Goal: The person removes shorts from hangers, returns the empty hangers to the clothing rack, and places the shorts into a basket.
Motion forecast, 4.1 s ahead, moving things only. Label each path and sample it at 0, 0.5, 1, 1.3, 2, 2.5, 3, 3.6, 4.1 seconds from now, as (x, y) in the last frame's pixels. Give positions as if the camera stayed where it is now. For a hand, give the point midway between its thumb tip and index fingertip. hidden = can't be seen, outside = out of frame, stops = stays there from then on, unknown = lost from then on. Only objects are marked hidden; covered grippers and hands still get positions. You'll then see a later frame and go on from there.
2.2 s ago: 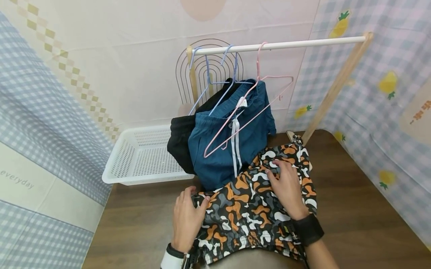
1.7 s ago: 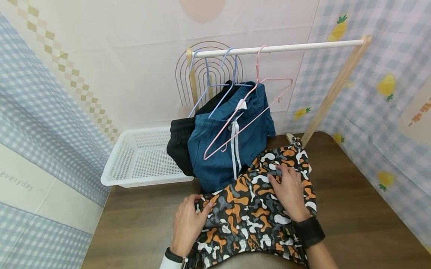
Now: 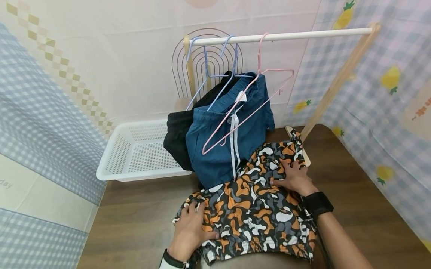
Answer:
orange camouflage shorts: (253, 209) (251, 211) (251, 210) (250, 208) (247, 206) stops
left hand: (213, 218) (213, 219) (212, 217) (210, 214) (208, 210) (211, 208) (212, 209) (213, 209) (216, 207)
right hand: (278, 170) (277, 175) (270, 176) (264, 180) (254, 193) (249, 196) stops

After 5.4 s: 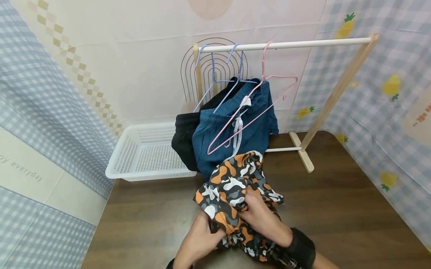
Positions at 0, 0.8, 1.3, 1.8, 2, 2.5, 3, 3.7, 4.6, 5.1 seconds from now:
orange camouflage shorts: (237, 200) (231, 199) (226, 198) (217, 202) (214, 202) (209, 206) (201, 211) (181, 216) (158, 212) (147, 203)
left hand: (227, 211) (227, 210) (223, 207) (212, 204) (209, 209) (201, 212) (190, 213) (169, 217) (140, 220) (133, 207)
right hand: (231, 202) (223, 207) (219, 216) (216, 227) (213, 228) (210, 223) (210, 216) (198, 192) (186, 173) (178, 170)

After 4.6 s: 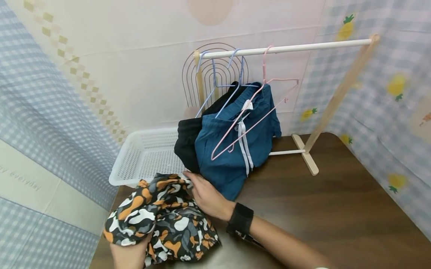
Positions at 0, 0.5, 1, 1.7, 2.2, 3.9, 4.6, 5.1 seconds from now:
orange camouflage shorts: (162, 218) (151, 209) (141, 200) (132, 188) (133, 174) hidden (160, 152) (166, 156)
left hand: (144, 226) (137, 213) (129, 202) (118, 190) (118, 175) unknown
right hand: (189, 178) (181, 175) (178, 176) (178, 180) stops

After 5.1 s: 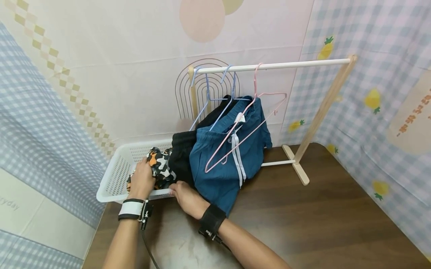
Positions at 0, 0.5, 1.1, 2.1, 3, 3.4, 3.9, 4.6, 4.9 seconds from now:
orange camouflage shorts: (158, 168) (158, 169) (159, 169) (154, 166) (151, 165) (148, 164) stops

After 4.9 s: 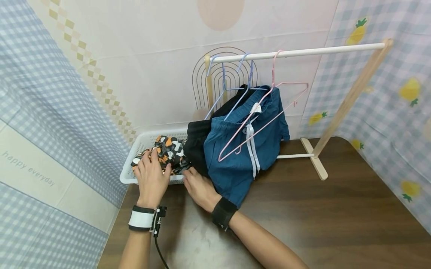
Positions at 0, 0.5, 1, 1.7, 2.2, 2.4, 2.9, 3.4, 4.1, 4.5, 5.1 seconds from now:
left hand: (164, 156) (164, 158) (163, 159) (163, 161) (164, 162) (164, 163) (165, 163) (167, 164) (170, 165) (173, 164) (176, 163)

